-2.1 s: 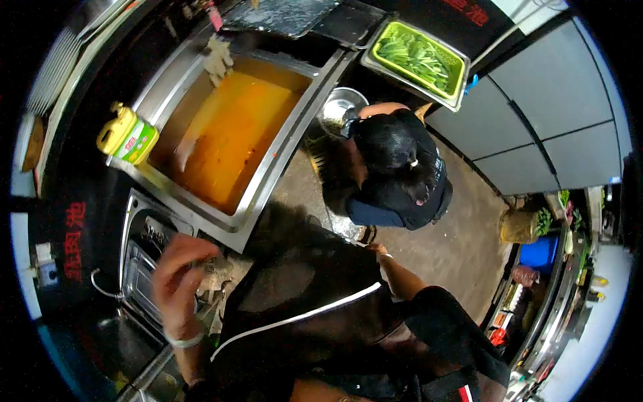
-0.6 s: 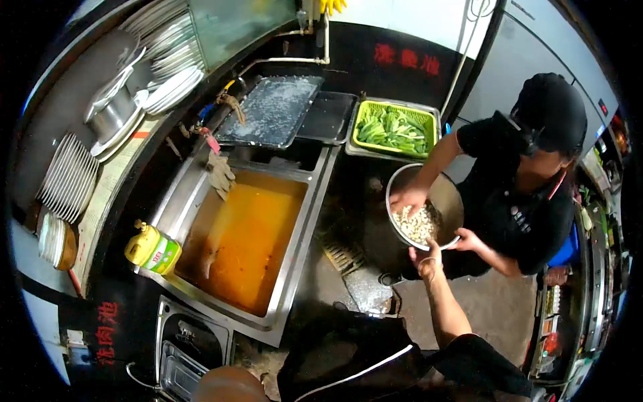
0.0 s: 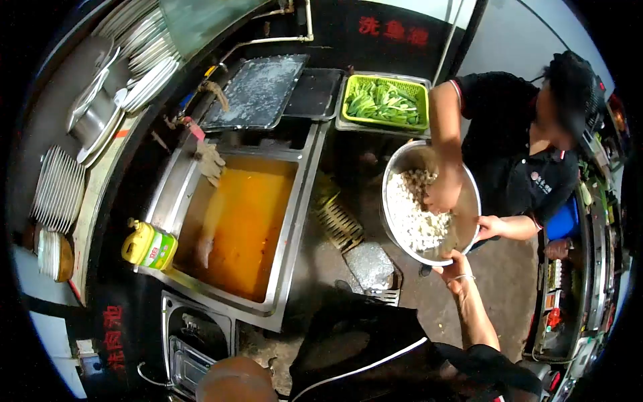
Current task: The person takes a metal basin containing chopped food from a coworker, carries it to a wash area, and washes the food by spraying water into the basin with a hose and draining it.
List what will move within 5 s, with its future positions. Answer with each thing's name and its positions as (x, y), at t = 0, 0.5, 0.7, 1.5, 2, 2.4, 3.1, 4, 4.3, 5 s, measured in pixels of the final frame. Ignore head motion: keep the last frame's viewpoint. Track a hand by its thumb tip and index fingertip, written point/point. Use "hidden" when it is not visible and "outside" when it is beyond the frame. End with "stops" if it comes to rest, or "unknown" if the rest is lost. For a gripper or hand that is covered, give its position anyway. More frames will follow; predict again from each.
metal basin with chopped food: (432, 203) (262, 395) outside outside hidden hidden hidden hidden hidden hidden
left hand: (268, 333)/(261, 323) outside/(223, 400) outside unknown
right hand: (447, 253)/(441, 248) (407, 311)/(399, 301) (392, 318)/(386, 300) (452, 260)/(433, 267) (570, 339)/(466, 375) unknown

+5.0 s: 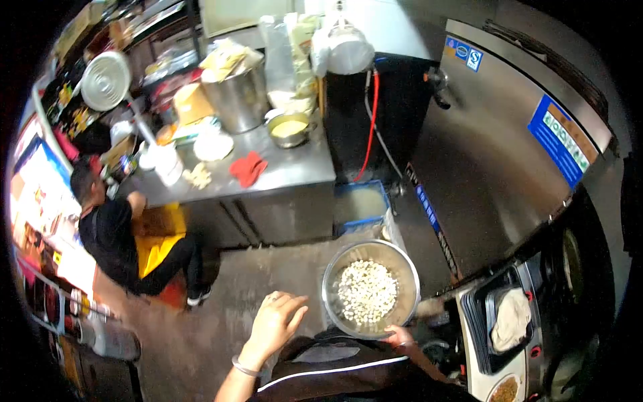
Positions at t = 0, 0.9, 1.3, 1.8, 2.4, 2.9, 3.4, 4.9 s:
metal basin with chopped food: (371, 289) (369, 237) (354, 261) (357, 279) (360, 284) (359, 269) (360, 264) (355, 268)
red water hose: (373, 126) (373, 126) (371, 124) (362, 173) (363, 192) (355, 203) (357, 203) (356, 209)
left hand: (304, 311)/(303, 301) (389, 69)/(385, 68) (379, 120)/(382, 117) (374, 213)/(375, 212) (375, 240)/(373, 235) (369, 234)/(364, 232) stops
right hand: (387, 326)/(380, 327) (343, 244)/(345, 248) (324, 273)/(331, 275) (339, 285)/(336, 286) (343, 292)/(343, 293) (347, 278)/(347, 278) (346, 274)/(346, 274) (341, 276)/(342, 276)

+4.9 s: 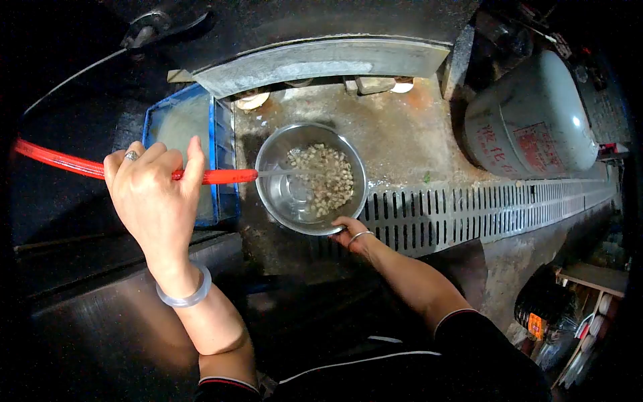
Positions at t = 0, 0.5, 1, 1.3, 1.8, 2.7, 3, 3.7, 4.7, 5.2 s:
red water hose: (136, 174) (137, 179) (140, 179) (141, 180) (146, 176) (156, 178) (157, 179) (161, 180) stops

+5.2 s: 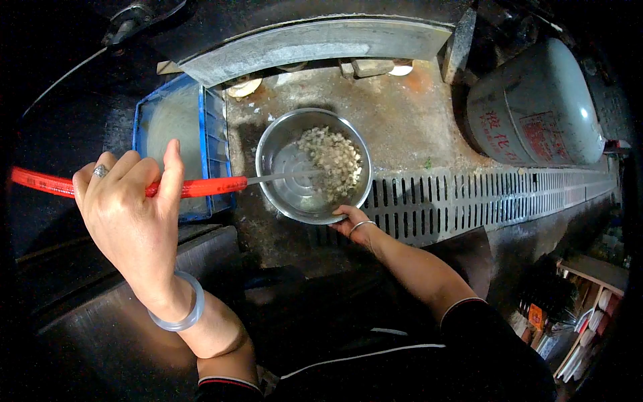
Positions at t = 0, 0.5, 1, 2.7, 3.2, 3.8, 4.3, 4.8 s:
metal basin with chopped food: (313, 166) (314, 166) (313, 166) (313, 167) (313, 168) (313, 169) (314, 169) (328, 166)
red water hose: (129, 191) (130, 191) (130, 190) hidden (133, 187) (125, 170) (110, 145) (110, 145)
right hand: (335, 211)/(332, 206) (336, 212)/(332, 207) (336, 212)/(331, 206) (335, 212)/(332, 207) (335, 212)/(332, 208) (336, 211)/(333, 208) (337, 210)/(333, 208) (355, 211)/(356, 211)

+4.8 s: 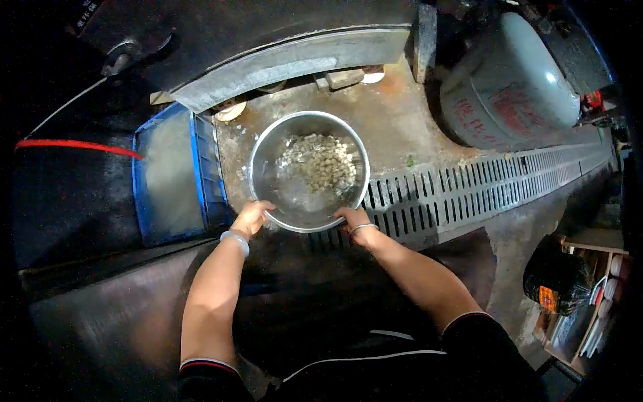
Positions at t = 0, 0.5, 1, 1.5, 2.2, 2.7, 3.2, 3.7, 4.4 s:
metal basin with chopped food: (308, 172) (367, 158) (405, 177) (415, 179) (417, 179) (420, 179) (419, 178) (421, 175) (421, 173)
left hand: (272, 206)/(273, 198) (343, 202)/(343, 194) (391, 218)/(390, 211) (401, 221)/(401, 214) (404, 221)/(404, 215) (406, 220)/(406, 213) (407, 218)/(406, 211) (408, 215)/(408, 209) (411, 214)/(412, 207)
right hand: (338, 211)/(340, 211) (410, 186)/(409, 186) (445, 196)/(446, 189) (454, 198)/(456, 197) (456, 199)/(458, 197) (457, 199)/(460, 194) (456, 197)/(458, 190) (458, 196)/(460, 186) (457, 193)/(463, 171)

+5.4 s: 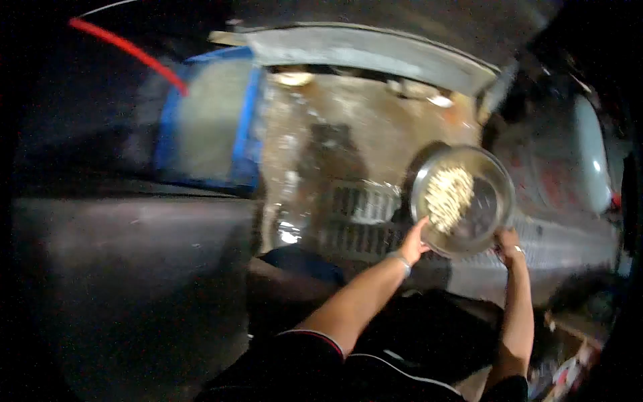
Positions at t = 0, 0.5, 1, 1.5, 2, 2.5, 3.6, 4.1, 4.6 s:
metal basin with chopped food: (462, 201) (442, 204) (443, 206) (426, 191) (419, 174) (431, 159) (442, 161) (439, 162) (445, 165)
red water hose: (133, 50) hidden outside (59, 85) (54, 112) (55, 104) (117, 85) (112, 92) (120, 77)
left hand: (422, 218)/(429, 219) (123, 10)/(85, 53) unknown
right hand: (495, 232)/(495, 232) (485, 237)/(477, 232) (470, 246)/(465, 242) (464, 242)/(459, 239) (460, 234)/(455, 227) (464, 227)/(460, 224) (471, 228)/(467, 228) (468, 229)/(465, 228) (474, 232)/(468, 231)

